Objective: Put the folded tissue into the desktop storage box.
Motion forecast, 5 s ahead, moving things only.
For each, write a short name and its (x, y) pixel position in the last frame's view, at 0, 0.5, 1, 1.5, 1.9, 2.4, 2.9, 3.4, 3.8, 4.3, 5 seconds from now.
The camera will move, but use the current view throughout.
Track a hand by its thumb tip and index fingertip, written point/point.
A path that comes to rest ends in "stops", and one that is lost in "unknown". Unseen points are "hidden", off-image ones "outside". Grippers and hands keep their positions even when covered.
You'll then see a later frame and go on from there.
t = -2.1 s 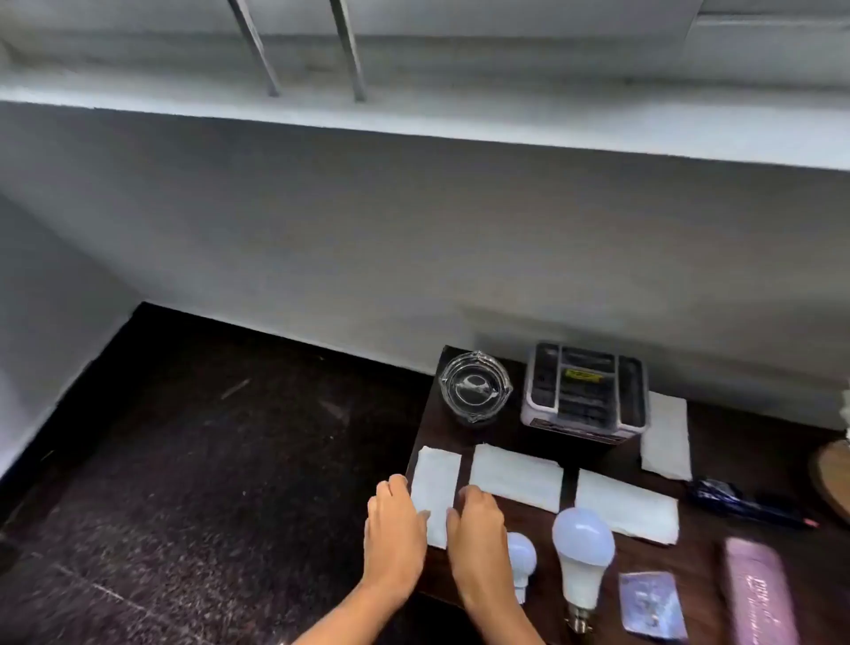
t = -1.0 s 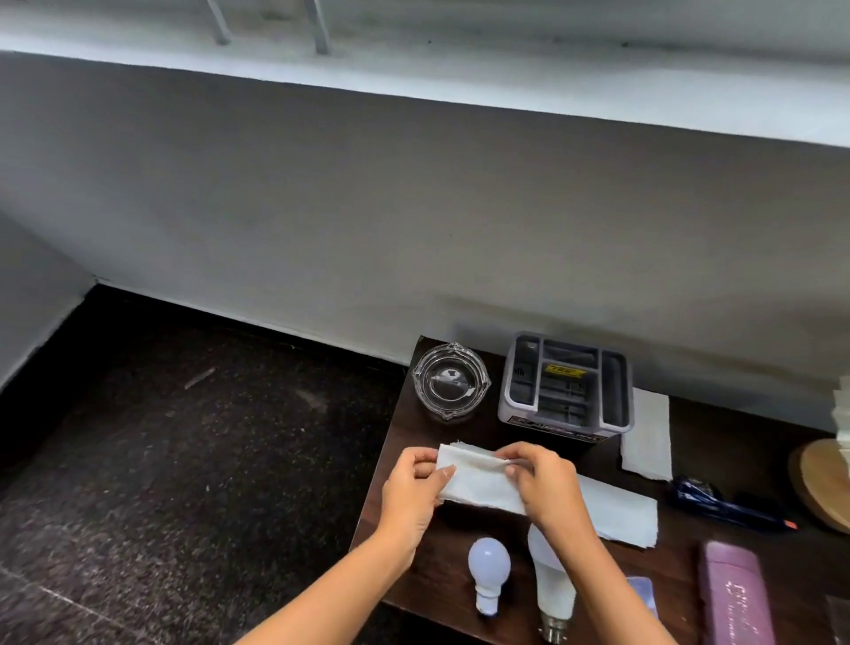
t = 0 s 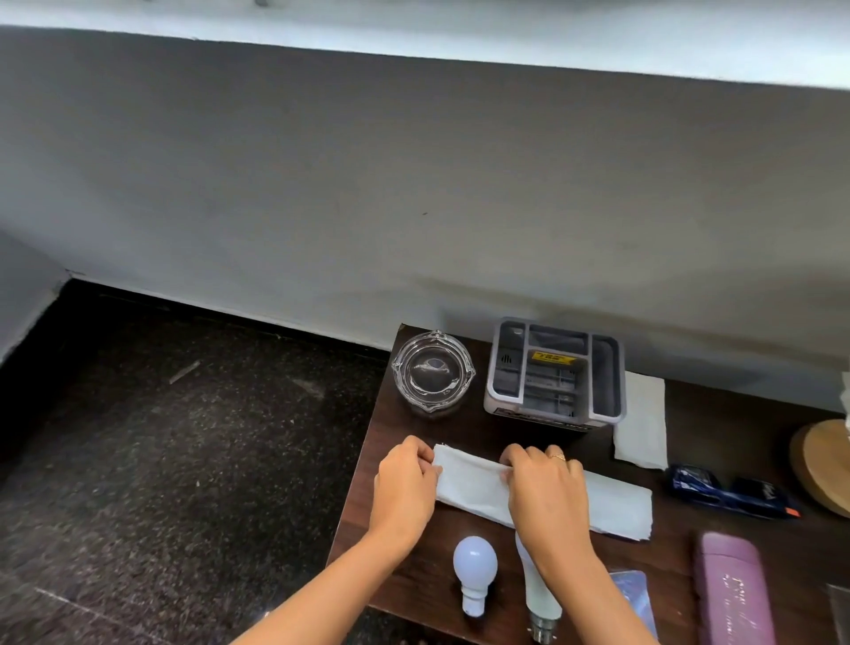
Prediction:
folded white tissue: (474, 483) (465, 482) (476, 465) (531, 390) (581, 310) (580, 317) (566, 324) (560, 335) (562, 337) (561, 325) (561, 325)
folded white tissue: (614, 507) (614, 507) (614, 507) (614, 507) (614, 507) (614, 507) (614, 507) (614, 507) (614, 507) (588, 498) (600, 493)
left hand: (436, 458)/(434, 455) (445, 458)/(436, 443) (449, 444)/(467, 440) (502, 385)/(519, 363) (541, 307)/(556, 294) (553, 306)/(557, 293) (526, 325)/(542, 309) (526, 342)/(536, 326) (550, 341)/(550, 307) (555, 525)/(559, 491) (587, 468)/(578, 452)
right hand: (518, 519)/(509, 489) (492, 532)/(485, 478) (501, 501)/(493, 466) (554, 408)/(538, 385) (592, 324)/(583, 315) (590, 326)/(583, 311) (589, 333)/(579, 316) (584, 344)/(582, 330) (583, 350)/(590, 325) (617, 499)/(608, 476) (602, 492)/(605, 484)

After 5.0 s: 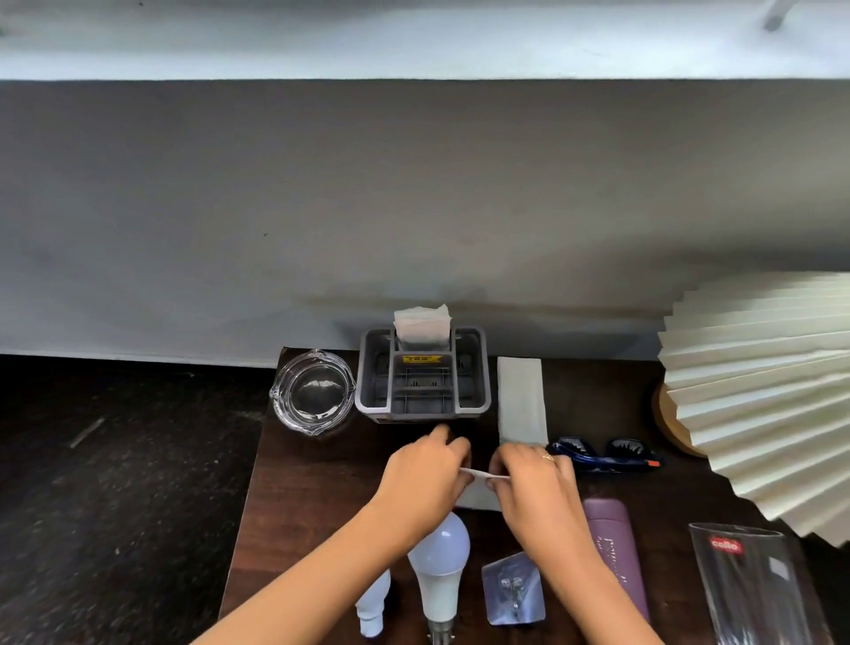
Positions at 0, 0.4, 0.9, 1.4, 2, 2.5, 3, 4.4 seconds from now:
folded white tissue: (483, 484) (544, 440) (527, 389) (523, 392) (525, 383) (548, 374) (443, 365) (427, 365)
left hand: (471, 461)/(464, 446) (525, 446)/(503, 434) (523, 443)/(510, 377) (519, 437)/(509, 382) (540, 414)/(514, 376) (558, 401)/(549, 403) (408, 372)/(415, 354) (397, 367)/(403, 356)
right hand: (488, 481)/(489, 473) (552, 428)/(561, 423) (541, 386)/(545, 386) (541, 391)/(546, 387) (538, 399)/(554, 388) (533, 366)/(539, 363) (461, 374)/(452, 356) (442, 370)/(440, 354)

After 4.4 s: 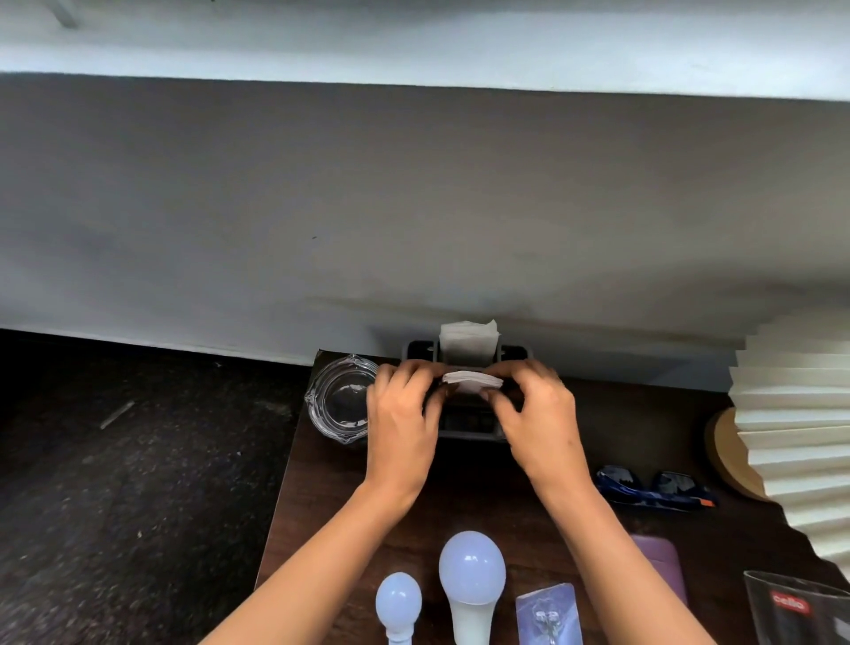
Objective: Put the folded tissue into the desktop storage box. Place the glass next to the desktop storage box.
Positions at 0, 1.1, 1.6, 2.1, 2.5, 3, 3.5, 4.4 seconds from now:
clear drinking glass: (800, 613) (800, 613) (780, 620) (770, 633) outside (602, 579) (396, 478) (356, 377)
left hand: (441, 383)/(446, 371) (653, 532)/(653, 486) outside/(798, 566) outside/(801, 566) outside/(842, 594) (630, 613)/(608, 525) (365, 504)/(326, 425) (321, 411)/(303, 333)
right hand: (487, 388)/(486, 372) (664, 513)/(644, 479) outside outside outside (615, 591)/(644, 529) (363, 500)/(410, 422) (327, 413)/(359, 345)

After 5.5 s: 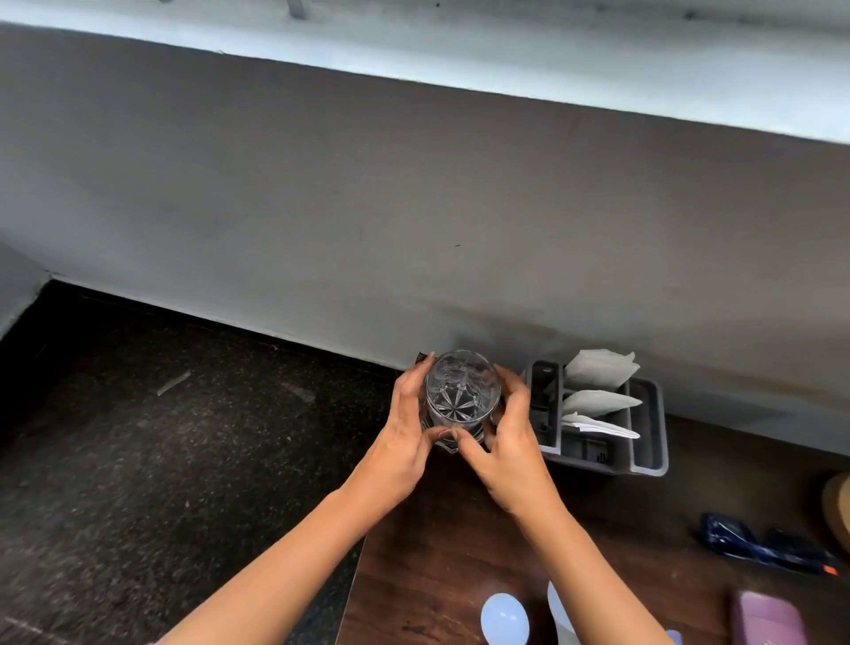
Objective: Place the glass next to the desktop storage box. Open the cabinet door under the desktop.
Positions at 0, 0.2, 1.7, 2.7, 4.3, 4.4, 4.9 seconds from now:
clear drinking glass: (462, 391) (460, 391) (457, 412) stops
left hand: (438, 424)/(442, 355) (444, 431)/(426, 353) outside outside unknown
right hand: (442, 430)/(486, 363) (450, 436)/(504, 364) outside outside unknown

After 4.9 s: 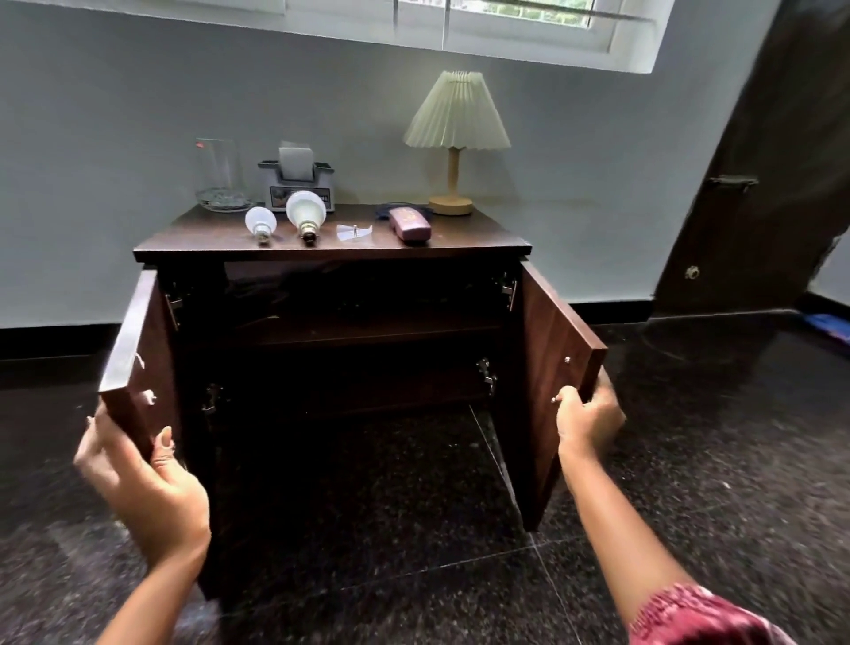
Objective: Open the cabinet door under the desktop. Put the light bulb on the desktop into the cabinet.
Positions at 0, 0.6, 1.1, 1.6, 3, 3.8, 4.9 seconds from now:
dark wooden cabinet door: (157, 399) (124, 430) (112, 429) (76, 433) stops
dark wooden cabinet door: (549, 386) (568, 388) (572, 382) (556, 367) hidden hidden hidden
small white light bulb: (260, 223) (260, 223) (260, 223) (260, 223) (245, 216) (279, 319) (282, 316)
left hand: (159, 429)/(111, 401) (61, 447)/(1, 427) (53, 445)/outside (212, 323)/(210, 281) (243, 210)/(249, 219) (280, 309)/(273, 304) (273, 312)/(269, 304)
right hand: (564, 388)/(575, 360) (592, 391)/(597, 369) (602, 387)/(633, 356) (527, 306)/(571, 262) (257, 211)/(264, 200) (269, 323)/(278, 304) (281, 312)/(286, 305)

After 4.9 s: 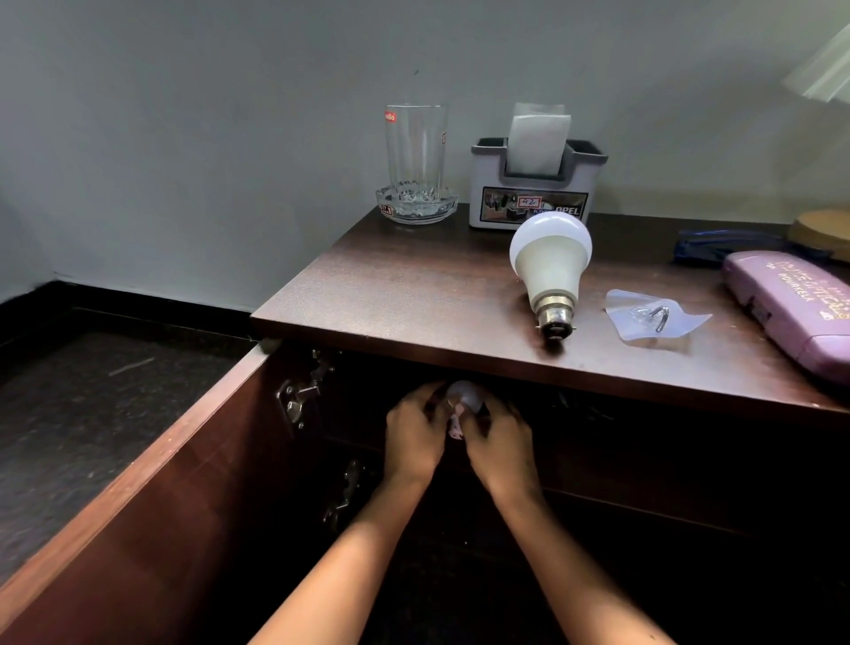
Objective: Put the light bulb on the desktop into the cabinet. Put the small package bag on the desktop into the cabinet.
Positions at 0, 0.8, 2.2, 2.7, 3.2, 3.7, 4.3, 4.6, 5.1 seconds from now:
large white light bulb: (551, 266) (551, 266) (568, 356) (532, 499) (539, 422) (540, 411) stops
left hand: (448, 396)/(445, 377) (449, 413)/(445, 407) (565, 267)/(555, 256) (533, 472)/(515, 459) (521, 396)/(508, 403) (515, 392)/(505, 410) (530, 403)/(514, 392) (634, 337)/(631, 346) (621, 279)/(594, 267)
right hand: (462, 405)/(470, 386) (496, 462)/(487, 435) (546, 294)/(583, 258) (512, 511)/(536, 426) (523, 431)/(532, 402) (525, 410)/(541, 399) (549, 446)/(572, 421) (755, 355)/(733, 348) (696, 282)/(692, 250)

